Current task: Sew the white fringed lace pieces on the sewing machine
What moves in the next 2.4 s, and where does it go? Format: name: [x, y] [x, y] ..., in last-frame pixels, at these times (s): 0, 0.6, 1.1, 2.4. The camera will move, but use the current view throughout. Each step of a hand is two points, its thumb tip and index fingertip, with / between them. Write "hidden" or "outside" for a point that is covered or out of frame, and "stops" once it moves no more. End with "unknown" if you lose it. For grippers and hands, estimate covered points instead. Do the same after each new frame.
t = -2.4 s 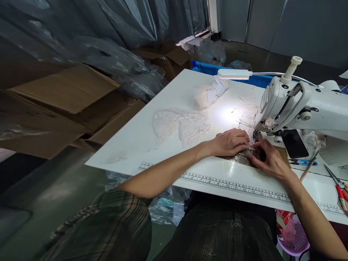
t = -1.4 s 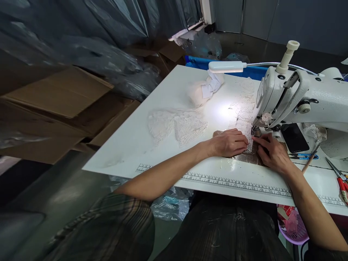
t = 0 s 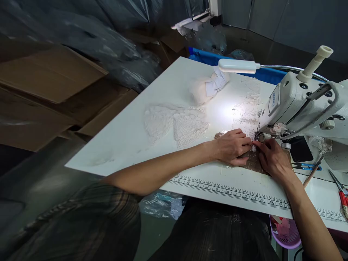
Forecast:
white fringed lace piece: [248, 128] [247, 126] [248, 124] [250, 117]
left hand: [248, 157]/[248, 149] [249, 157]/[249, 147] [250, 155]/[253, 141] [252, 134]/[258, 119]
right hand: [260, 151]/[253, 141] [260, 152]/[253, 142] [264, 151]/[257, 142] [267, 147]/[264, 139]

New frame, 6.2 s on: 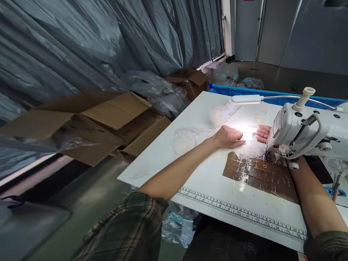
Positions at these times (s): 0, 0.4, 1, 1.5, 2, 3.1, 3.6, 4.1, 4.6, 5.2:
white fringed lace piece: [252, 146] [260, 137] stops
white fringed lace piece: hidden hidden [211, 140] [226, 152] [255, 185] [263, 179] [265, 175] [254, 169] [251, 169] [251, 171]
left hand: [244, 140]/[237, 139] [238, 133]/[240, 127] [212, 144]/[206, 148] [226, 156]/[220, 162] [252, 160]/[256, 161] [260, 147]/[261, 147] [259, 177]/[259, 171] [252, 169]/[252, 152] [250, 166]/[248, 153] [251, 165]/[247, 152]

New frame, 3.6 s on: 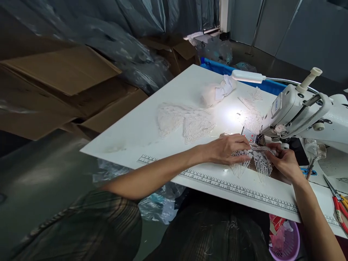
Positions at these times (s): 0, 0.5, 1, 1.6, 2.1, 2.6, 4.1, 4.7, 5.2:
white fringed lace piece: [254, 157] [244, 151] [241, 151] [241, 153] [240, 152] [240, 153] [246, 155] stops
left hand: [249, 157]/[249, 153] [243, 151]/[243, 136] [241, 148]/[239, 137] [241, 148]/[238, 136] [239, 147]/[237, 134] [240, 148]/[238, 135] [251, 149]/[256, 143] [251, 149]/[255, 143] [252, 151]/[253, 150]
right hand: [263, 150]/[265, 147] [258, 149]/[255, 146] [257, 152]/[252, 144] [257, 161]/[247, 155] [255, 163]/[246, 157] [255, 163]/[246, 157] [258, 158]/[249, 152] stops

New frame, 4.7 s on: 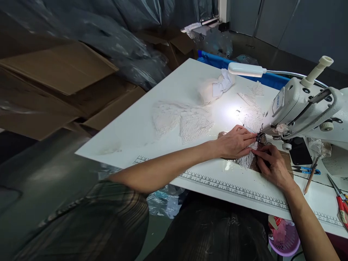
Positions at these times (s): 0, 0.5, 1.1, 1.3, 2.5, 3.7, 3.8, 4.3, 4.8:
white fringed lace piece: [247, 154] [248, 154] [249, 152] [250, 151] [251, 146] [252, 140] [251, 140] [252, 138] [250, 130]
left hand: [251, 148]/[256, 142] [252, 150]/[253, 149] [252, 148]/[255, 143] [254, 147]/[255, 141] [248, 146]/[252, 149] [252, 154]/[248, 156] [252, 154]/[248, 156] [251, 161]/[247, 159] [251, 159]/[249, 153]
right hand: [259, 157]/[250, 152] [258, 158]/[250, 153] [258, 154]/[252, 146] [258, 152]/[252, 143] [261, 156]/[255, 154] [261, 154]/[256, 144] [262, 154]/[255, 144] [262, 157]/[253, 150] [261, 153]/[254, 143]

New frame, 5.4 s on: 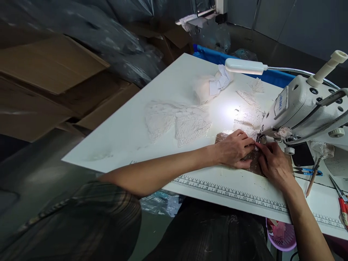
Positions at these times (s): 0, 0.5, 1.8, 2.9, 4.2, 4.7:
white fringed lace piece: [248, 127] [248, 125] [249, 121] [250, 116] [253, 118] [253, 118]
white fringed lace piece: hidden hidden hidden hidden [193, 122] [259, 169]
left hand: [251, 160]/[251, 149] [252, 159]/[253, 146] [253, 154]/[259, 135] [248, 118]/[251, 104] [200, 115]/[196, 123] [258, 176]/[254, 179]
right hand: [262, 153]/[255, 142] [260, 154]/[254, 144] [269, 149]/[265, 146] [264, 176]/[257, 167] unknown

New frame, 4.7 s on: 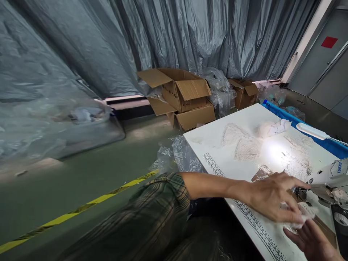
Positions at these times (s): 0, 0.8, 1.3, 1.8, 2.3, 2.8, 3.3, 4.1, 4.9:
white fringed lace piece: [302, 215] [296, 211] [294, 210] [280, 196] [279, 194] [279, 194] [280, 194] [280, 193] [281, 199]
left hand: [300, 221]/[293, 221] [281, 190]/[285, 195] [281, 212]/[287, 202] [282, 192]/[285, 177] [281, 189]/[282, 173] [280, 189]/[282, 178] [279, 188]/[281, 177] [286, 186]/[286, 180] [290, 197]/[292, 194]

